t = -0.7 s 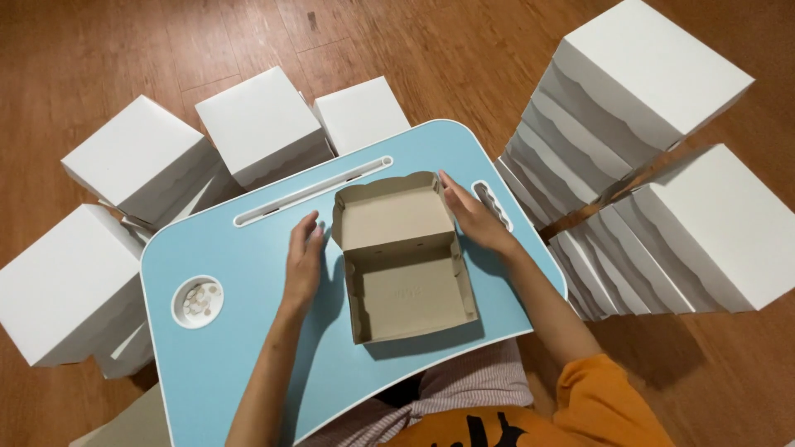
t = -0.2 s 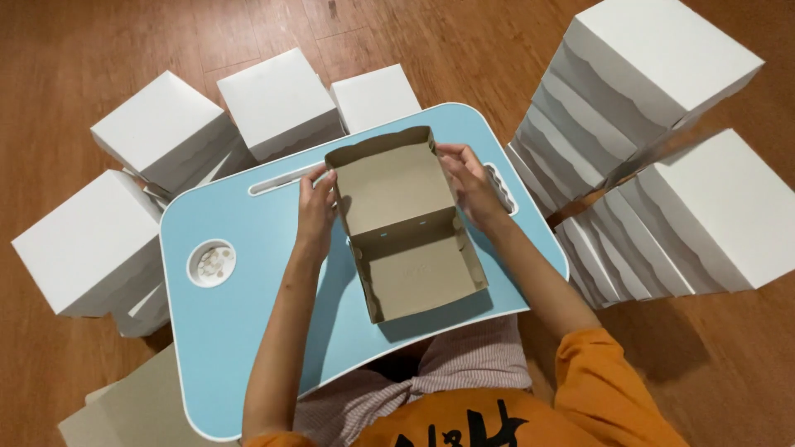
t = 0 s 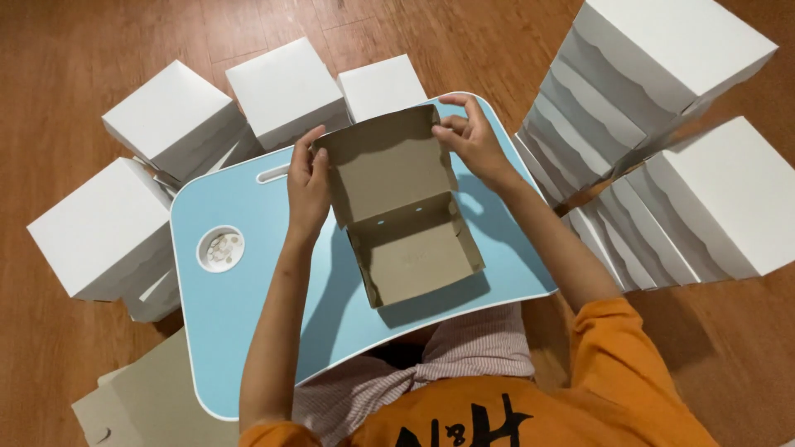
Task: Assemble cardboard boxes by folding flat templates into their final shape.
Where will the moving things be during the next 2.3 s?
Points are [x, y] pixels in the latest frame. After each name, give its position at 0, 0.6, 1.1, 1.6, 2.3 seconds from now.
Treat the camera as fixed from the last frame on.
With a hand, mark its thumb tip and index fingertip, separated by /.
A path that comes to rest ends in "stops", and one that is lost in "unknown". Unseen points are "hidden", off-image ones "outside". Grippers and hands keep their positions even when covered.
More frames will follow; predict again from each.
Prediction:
white cardboard box with brown interior: [400, 211] [416, 239] [417, 266] [418, 269] outside
left hand: [322, 155]/[316, 130] [353, 225]/[376, 212] [380, 328]/[394, 298] [403, 334]/[399, 302] [665, 336]/[692, 289]
right hand: [437, 132]/[443, 102] [472, 186]/[444, 169] [482, 277]/[458, 260] [473, 312]/[460, 272] [763, 436]/outside

